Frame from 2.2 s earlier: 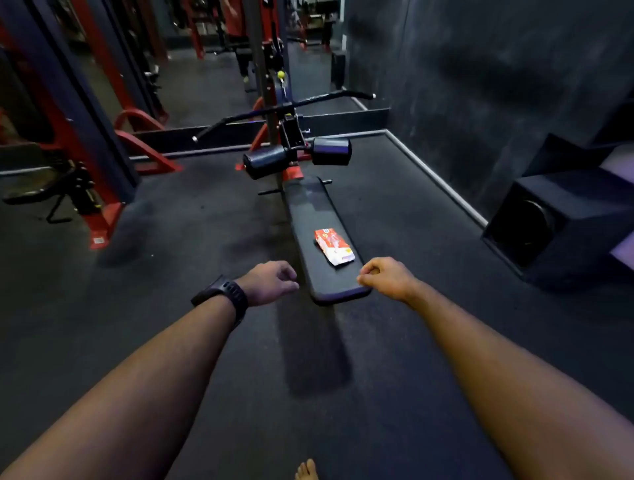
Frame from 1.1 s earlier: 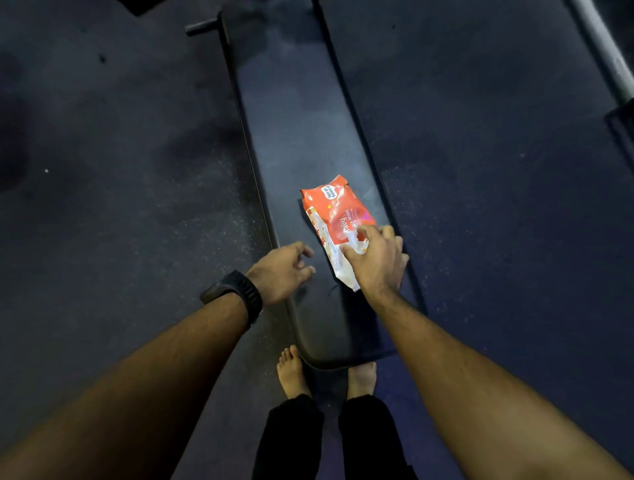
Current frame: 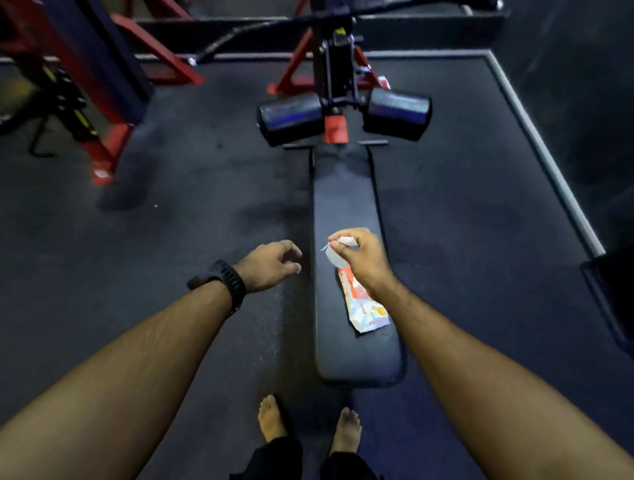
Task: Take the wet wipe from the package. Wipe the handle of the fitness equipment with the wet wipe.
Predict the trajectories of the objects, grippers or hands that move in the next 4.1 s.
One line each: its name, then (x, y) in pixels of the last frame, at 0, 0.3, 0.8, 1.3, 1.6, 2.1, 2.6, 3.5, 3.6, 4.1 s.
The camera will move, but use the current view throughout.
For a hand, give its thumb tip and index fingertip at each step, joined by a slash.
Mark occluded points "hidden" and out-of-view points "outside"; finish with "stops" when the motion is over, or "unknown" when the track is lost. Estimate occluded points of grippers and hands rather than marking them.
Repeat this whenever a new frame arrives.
white wet wipe: (338, 253) (230, 220) outside outside outside outside outside outside stops
left hand: (300, 265)/(301, 256) (175, 227)/(176, 217) outside outside outside outside outside outside outside outside
right hand: (332, 246)/(330, 242) (223, 188)/(235, 163) outside outside outside outside outside outside outside outside

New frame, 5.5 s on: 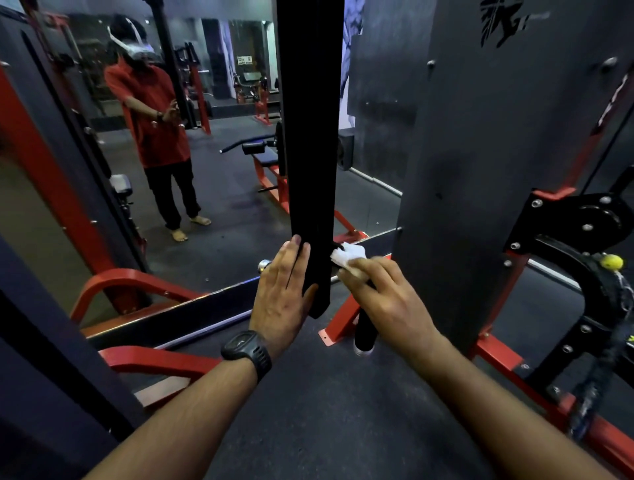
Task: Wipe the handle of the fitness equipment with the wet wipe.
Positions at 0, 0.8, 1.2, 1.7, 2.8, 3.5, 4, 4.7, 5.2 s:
white wet wipe: (348, 255) (370, 260) (363, 252) (369, 267) (374, 259) (385, 279) (387, 322) (384, 332) (357, 261)
left hand: (313, 282)/(300, 242) (321, 278)/(313, 238) (314, 280)/(308, 241) (310, 287)/(302, 245) (322, 287)/(313, 244) (317, 274)/(305, 238) (315, 287)/(302, 250) (313, 290)/(302, 253) (322, 288)/(311, 248)
right hand: (351, 274)/(345, 260) (379, 272)/(378, 260) (364, 244)/(356, 238) (371, 262)/(363, 256) (379, 290)/(375, 278) (387, 289)/(383, 280) (382, 318)/(381, 311) (375, 332)/(377, 322) (351, 276)/(347, 265)

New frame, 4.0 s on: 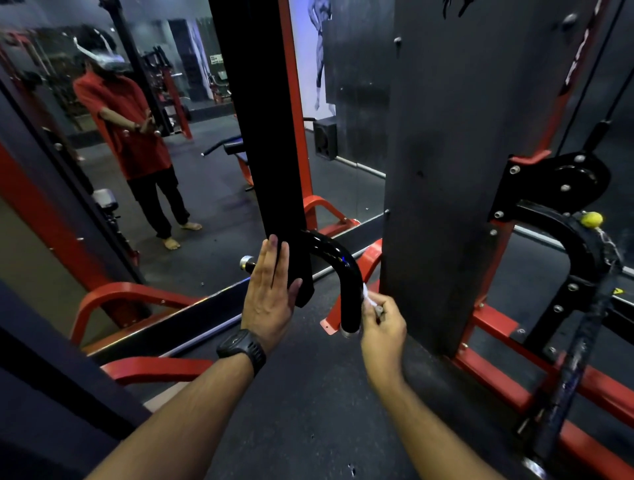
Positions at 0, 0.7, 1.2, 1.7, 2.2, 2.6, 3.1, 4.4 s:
white wet wipe: (371, 301) (368, 311) (332, 245) (358, 268) (355, 299) (379, 300) (373, 264) (327, 233)
left hand: (297, 275)/(279, 239) (295, 278)/(279, 243) (304, 275)/(287, 237) (310, 270)/(294, 234) (310, 271)/(296, 234) (311, 272)/(297, 234) (304, 276)/(290, 237) (300, 274)/(288, 241)
right hand: (366, 298)/(363, 291) (360, 312)/(360, 302) (327, 260)/(323, 249) (355, 285)/(348, 270) (358, 313)/(351, 299) (371, 306)/(370, 298) (372, 276)/(362, 266) (328, 261)/(320, 254)

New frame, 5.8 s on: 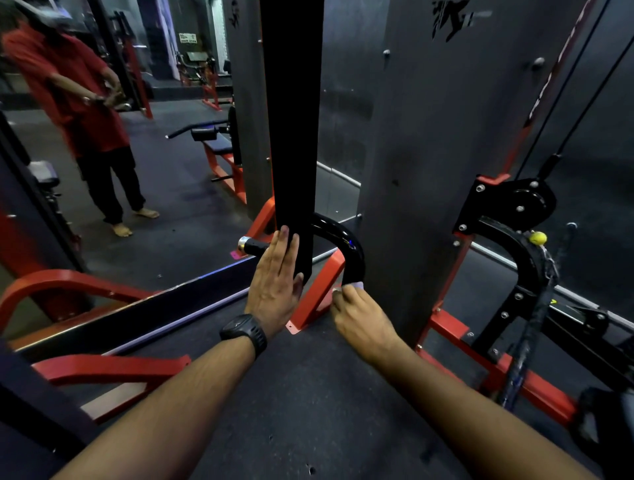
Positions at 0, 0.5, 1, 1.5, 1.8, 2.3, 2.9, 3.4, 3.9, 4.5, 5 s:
white wet wipe: (353, 287) (358, 309) (373, 269) (279, 277) (241, 293) (238, 265) (255, 252) (255, 248) (256, 253) (256, 263) (243, 250)
left hand: (299, 272)/(291, 235) (299, 272)/(288, 234) (289, 282)/(285, 236) (225, 291)/(226, 255) (201, 291)/(204, 268) (218, 262)/(222, 249) (231, 255)/(235, 246) (232, 256)/(239, 247) (230, 260)/(238, 250) stops
right hand: (346, 322)/(347, 314) (352, 310)/(354, 296) (366, 261)/(358, 249) (274, 276)/(280, 268) (236, 294)/(234, 285) (235, 282)/(241, 261) (251, 265)/(257, 251) (250, 261)/(259, 248) (247, 262)/(260, 254) (254, 271)/(254, 272) (243, 255)/(244, 245)

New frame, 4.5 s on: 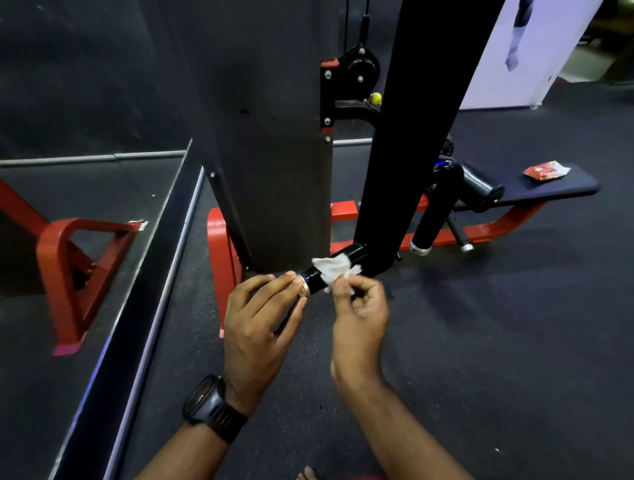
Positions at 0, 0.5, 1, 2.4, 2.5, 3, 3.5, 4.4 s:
white wet wipe: (335, 268) (310, 270) (319, 269) (334, 292) (348, 283) (325, 261) (379, 288) outside
left hand: (299, 299)/(297, 278) (301, 301)/(298, 281) (303, 303)/(299, 282) (303, 298)/(302, 282) (303, 298)/(302, 281) (300, 302)/(297, 279) (357, 329)/(354, 314) outside
right hand: (342, 277)/(348, 277) (321, 274)/(301, 265) (331, 257)/(317, 257) (331, 288)/(332, 284) (338, 288)/(336, 282) (333, 272)/(323, 256) (402, 293)/(394, 287) outside

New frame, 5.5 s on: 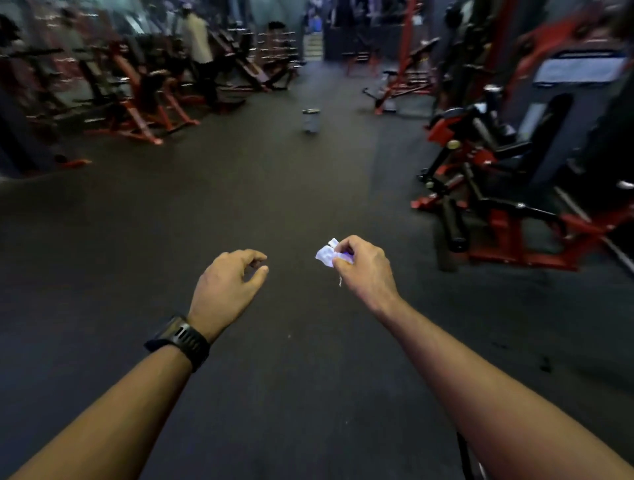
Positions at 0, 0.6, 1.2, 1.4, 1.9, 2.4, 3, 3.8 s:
white wet wipe: (332, 255) (422, 193) (542, 157) (577, 148) outside outside outside outside
left hand: (269, 261)/(270, 254) (377, 176)/(383, 174) (502, 139)/(509, 138) (541, 127)/(548, 126) outside outside outside outside
right hand: (347, 257)/(341, 256) (428, 196)/(428, 194) (547, 159)/(554, 152) (580, 149)/(587, 144) outside outside outside outside

